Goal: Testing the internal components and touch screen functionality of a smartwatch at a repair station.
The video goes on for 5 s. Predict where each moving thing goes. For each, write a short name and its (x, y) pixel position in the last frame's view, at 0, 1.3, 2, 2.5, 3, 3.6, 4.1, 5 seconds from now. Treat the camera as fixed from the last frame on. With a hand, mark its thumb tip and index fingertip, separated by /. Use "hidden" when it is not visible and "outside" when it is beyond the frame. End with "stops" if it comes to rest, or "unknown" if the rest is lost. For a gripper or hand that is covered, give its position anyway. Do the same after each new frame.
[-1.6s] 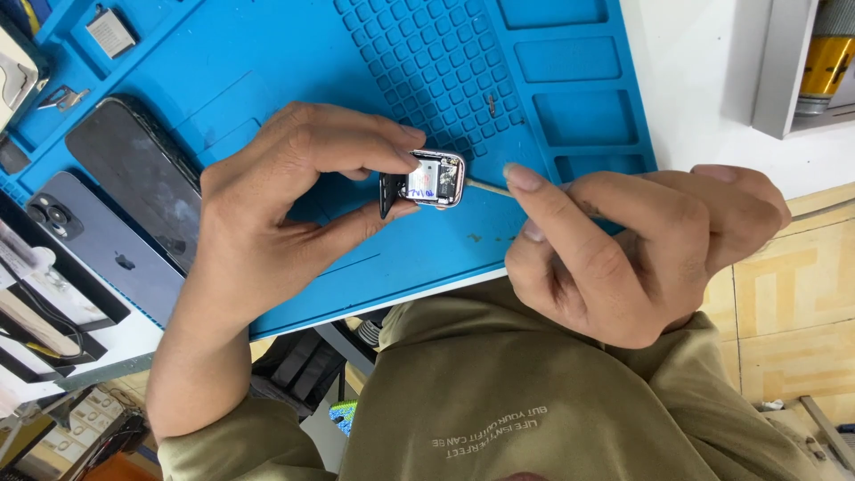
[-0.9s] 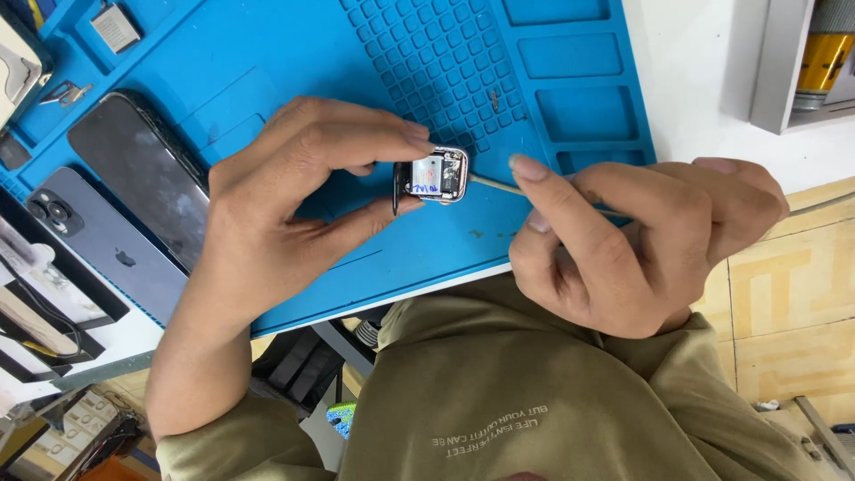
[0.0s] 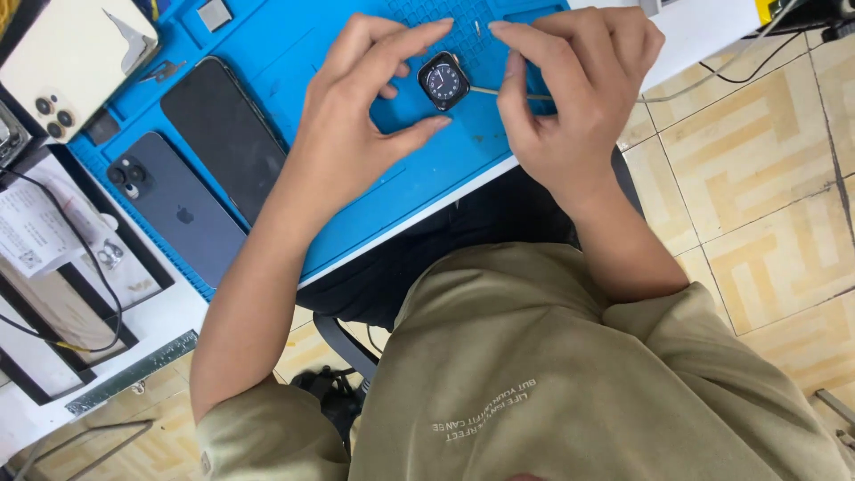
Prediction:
smartwatch without strap: (444, 80) (515, 150) (497, 142) (500, 150) (479, 135) (460, 116) (432, 99) (402, 54)
left hand: (450, 118)/(442, 27) (512, 167)/(519, 72) (496, 164)/(523, 119) (503, 167)/(524, 130) (467, 157)/(485, 75) (468, 128)/(461, 61) (452, 111)/(429, 43) (420, 78)/outside
right hand: (521, 44)/(500, 26) (568, 309)/(556, 309) (580, 289)/(564, 271) (572, 279)/(556, 263) (557, 260)/(540, 253) (552, 242)/(535, 234) (523, 217)/(502, 195) (476, 51)/(451, 50)

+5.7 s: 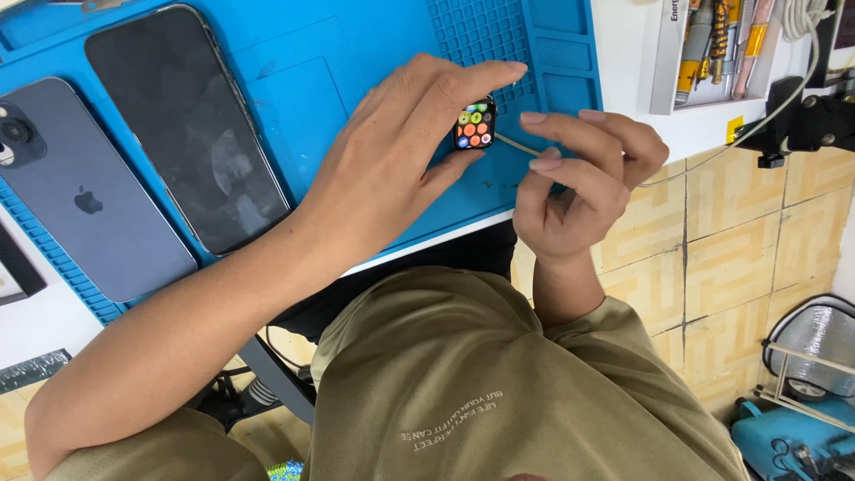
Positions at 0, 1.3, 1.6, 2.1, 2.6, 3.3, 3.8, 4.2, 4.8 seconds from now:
right hand: (568, 149)/(538, 164) (555, 147)/(536, 159) (559, 147)/(538, 160) (518, 178)/(489, 166) (559, 152)/(528, 173) (531, 164)/(493, 171) (540, 158)/(497, 170) (555, 155)/(508, 174) (558, 155)/(512, 170)

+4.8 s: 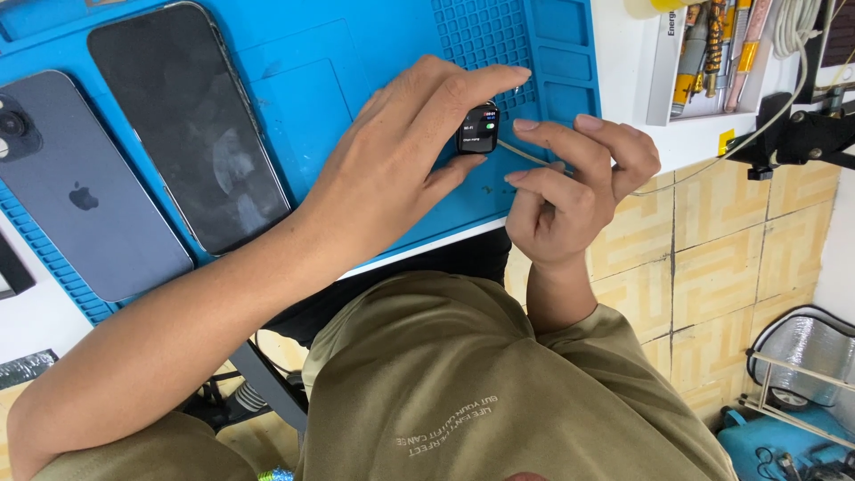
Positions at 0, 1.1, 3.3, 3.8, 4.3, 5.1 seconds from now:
smartwatch without strap: (478, 128) (523, 172) (578, 307) (578, 307) (578, 307) (518, 188)
left hand: (479, 156)/(515, 82) (520, 201)/(576, 101) unknown
right hand: (563, 161)/(517, 175) (591, 278)/(561, 238) outside/(660, 448) (594, 462)/(659, 445) (558, 320)/(618, 316) (501, 229)/(539, 199)

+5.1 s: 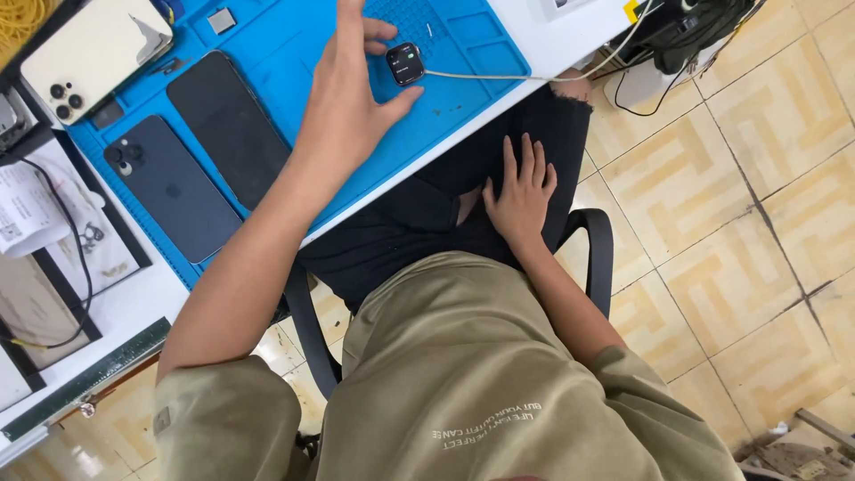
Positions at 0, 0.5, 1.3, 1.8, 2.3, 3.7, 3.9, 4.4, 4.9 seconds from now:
smartwatch without strap: (405, 63) (393, 57) (378, 52) (377, 51) (370, 54) stops
left hand: (420, 89)/outside (414, 78)/(370, 1) (406, 75)/outside (403, 76)/outside (397, 75)/outside stops
right hand: (490, 177)/(509, 139) (457, 181)/(450, 170) (492, 52)/(502, 34) (415, 174)/(409, 138) (404, 165)/(395, 141) (406, 162)/(399, 145) stops

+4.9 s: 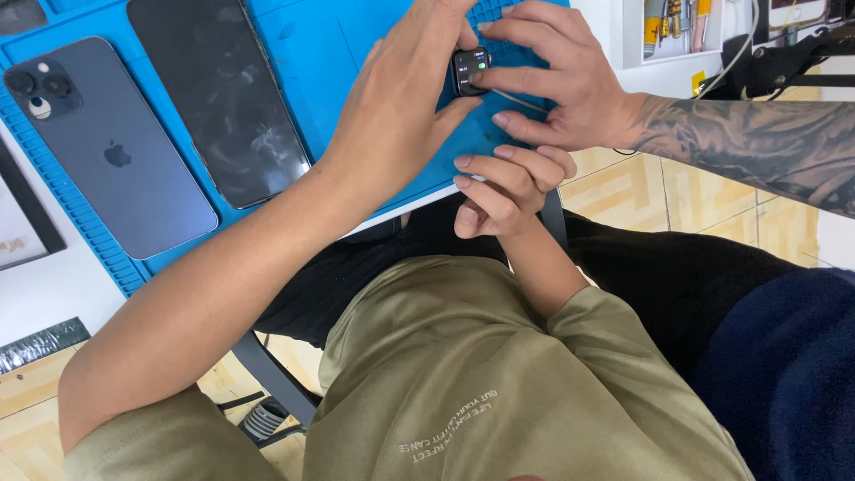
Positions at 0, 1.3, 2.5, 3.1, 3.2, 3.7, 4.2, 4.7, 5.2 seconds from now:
right hand: (472, 209)/(462, 181) (496, 127)/(482, 60) (499, 123)/(487, 67) (503, 120)/(492, 62) (502, 120)/(493, 59) (506, 133)/(483, 86) (504, 127)/(489, 64) (503, 124)/(491, 65) (501, 110)/(497, 41)

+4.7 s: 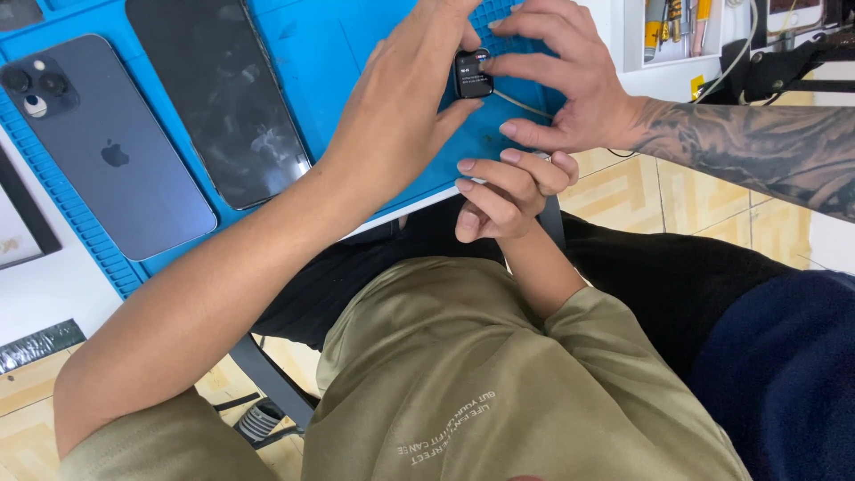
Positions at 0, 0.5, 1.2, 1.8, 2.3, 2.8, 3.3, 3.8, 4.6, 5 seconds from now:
smartwatch without strap: (473, 75) (472, 74) (473, 75) (474, 73) (472, 69) (474, 66) (471, 65) (472, 64) (563, 115) (575, 130)
left hand: (480, 102)/outside (481, 100)/outside (479, 102)/outside (482, 102)/outside (480, 97)/outside (486, 96)/outside (485, 91)/outside (484, 85)/outside (554, 135)/(608, 2) (552, 145)/(626, 22)
right hand: (503, 125)/(492, 67) (502, 111)/(499, 42) (504, 117)/(495, 50) (510, 122)/(503, 47) (514, 164)/(503, 144) (589, 160)/(584, 122) (507, 95)/(496, 93) (492, 98)/(482, 96) (622, 229)/(605, 175) (600, 219)/(592, 180)

